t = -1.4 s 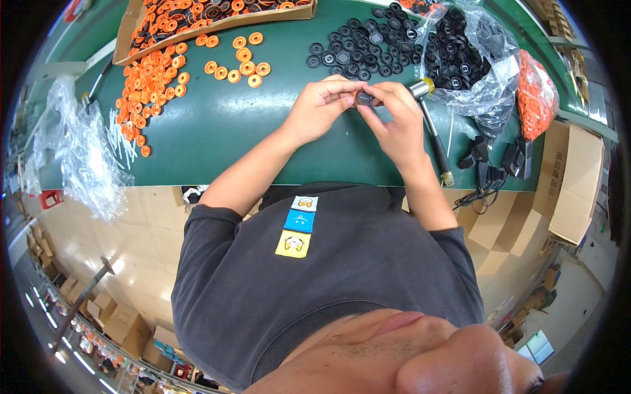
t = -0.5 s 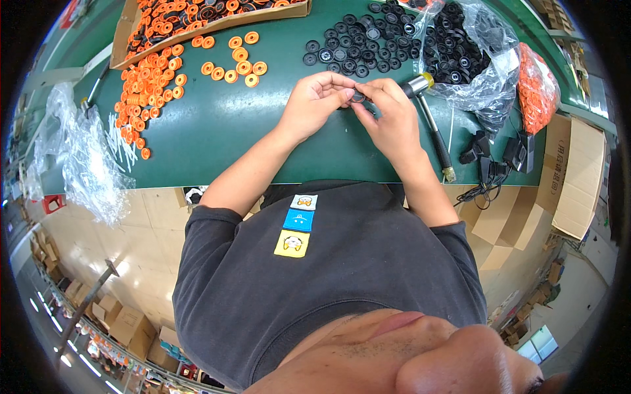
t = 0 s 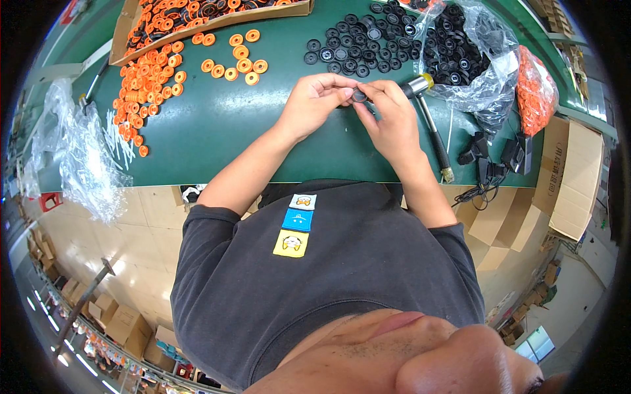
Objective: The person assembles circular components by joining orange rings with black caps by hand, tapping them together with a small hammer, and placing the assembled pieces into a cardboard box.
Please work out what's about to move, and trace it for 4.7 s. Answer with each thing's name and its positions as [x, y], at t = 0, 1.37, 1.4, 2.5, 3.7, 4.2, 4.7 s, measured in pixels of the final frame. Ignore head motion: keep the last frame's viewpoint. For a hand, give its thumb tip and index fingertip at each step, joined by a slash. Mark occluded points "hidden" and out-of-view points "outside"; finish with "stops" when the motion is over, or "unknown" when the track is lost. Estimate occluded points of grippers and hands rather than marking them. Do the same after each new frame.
small hammer with yellow and black head: [432, 126] [432, 126] [432, 126] [432, 126] [420, 141] [393, 146] [386, 144]
black cap with orange ring: [359, 96] [359, 96] [360, 96] [354, 95] [358, 115] stops
left hand: [350, 93]/[356, 84] [350, 96]/[356, 84] [351, 96]/[356, 85] [350, 92]/[330, 87] [353, 111]/[354, 107] [349, 97]/[352, 90] [340, 87]/[346, 74]
right hand: [358, 104]/[361, 86] [358, 105]/[361, 86] [358, 105]/[361, 86] [358, 96]/[356, 87] [411, 134]/[407, 123] [392, 156]/[394, 133] [385, 155]/[386, 128]

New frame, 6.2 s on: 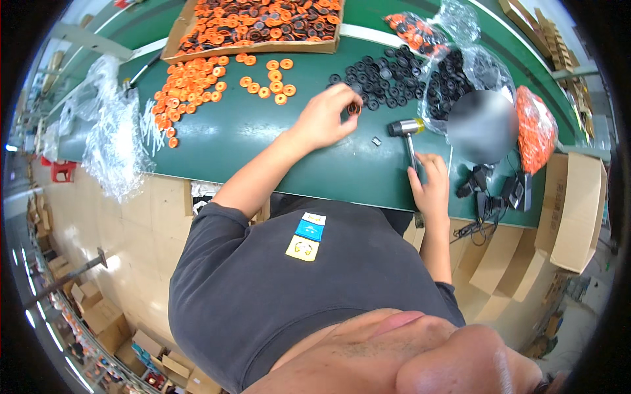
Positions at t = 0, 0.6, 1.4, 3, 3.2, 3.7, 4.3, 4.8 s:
small hammer with yellow and black head: [413, 164] [414, 169] [414, 169] [424, 151] [428, 148] [436, 160] stops
left hand: [354, 119]/[357, 109] [400, 241]/[422, 213] [401, 244]/[414, 218] [293, 96]/[281, 71] [293, 96]/[290, 78] [289, 90]/[285, 79] [286, 81]/[281, 71] [276, 77]/[268, 67]
right hand: [411, 171]/[417, 155] [355, 204]/[353, 187] [336, 188]/[342, 178] [428, 165]/[426, 148] [426, 158]/[429, 142] [349, 112]/[356, 98] [349, 98]/[351, 95] [344, 98]/[344, 89]

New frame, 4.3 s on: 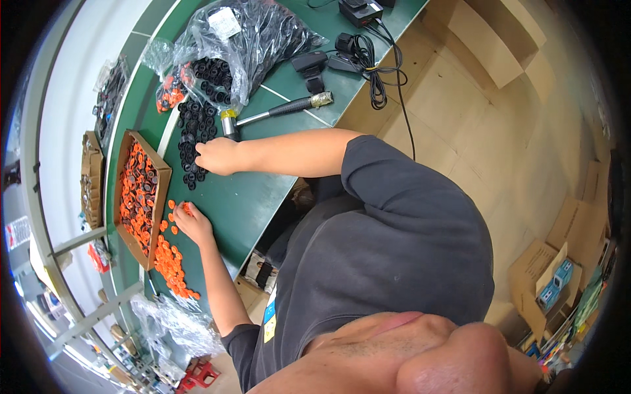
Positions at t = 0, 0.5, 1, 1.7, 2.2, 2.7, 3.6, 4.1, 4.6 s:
round black cap: hidden hidden hidden hidden [195, 169] [206, 157] [210, 157] [210, 160] [214, 161]
orange plastic ring: hidden hidden hidden [183, 223] [191, 176] [202, 165] [209, 161] stops
left hand: [189, 203]/[182, 203] [184, 209]/[176, 211] [179, 212]/[175, 215] [185, 216]/[177, 216] [190, 180]/[186, 171] [202, 171]/[197, 160] [211, 167]/[205, 154] [213, 168]/[207, 155] [215, 168]/[210, 155]
right hand: [210, 167]/[209, 163] [207, 172]/[203, 168] [200, 179]/[192, 174] [202, 182]/[195, 179] [199, 170]/[189, 164] [213, 164]/[198, 153] [216, 163]/[198, 155] [215, 165]/[199, 159] [217, 165]/[203, 160]

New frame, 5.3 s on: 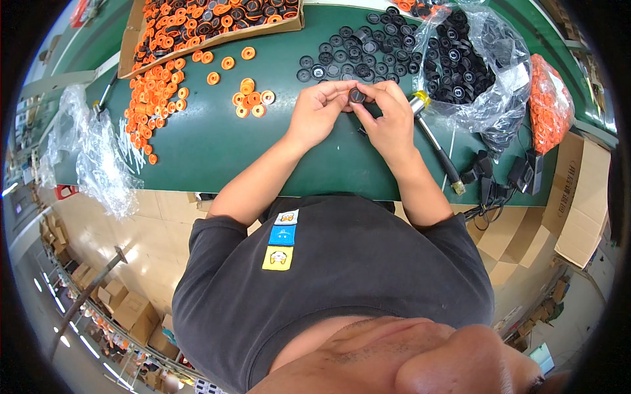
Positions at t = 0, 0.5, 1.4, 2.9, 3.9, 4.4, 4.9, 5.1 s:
small hammer with yellow and black head: [434, 145] [434, 145] [434, 145] [434, 145] [439, 141] [386, 153] [375, 150] [381, 150]
round black cap: [357, 96] [360, 92] [355, 96] [336, 128] [333, 121] stops
orange plastic ring: [356, 96] [354, 92] [354, 97] [335, 126] stops
left hand: [346, 94]/[357, 82] [344, 93]/[354, 79] [344, 93]/[354, 85] [329, 128]/[333, 116] [328, 113]/[328, 104] [320, 107]/[322, 94] [317, 106]/[317, 88] [312, 102]/[309, 84]
right hand: [355, 106]/[359, 86] [356, 101]/[362, 81] [354, 106]/[356, 88] [337, 130]/[332, 120] [433, 140]/[437, 133] [389, 175]/[381, 135] [379, 167]/[370, 133] [380, 168]/[374, 133]

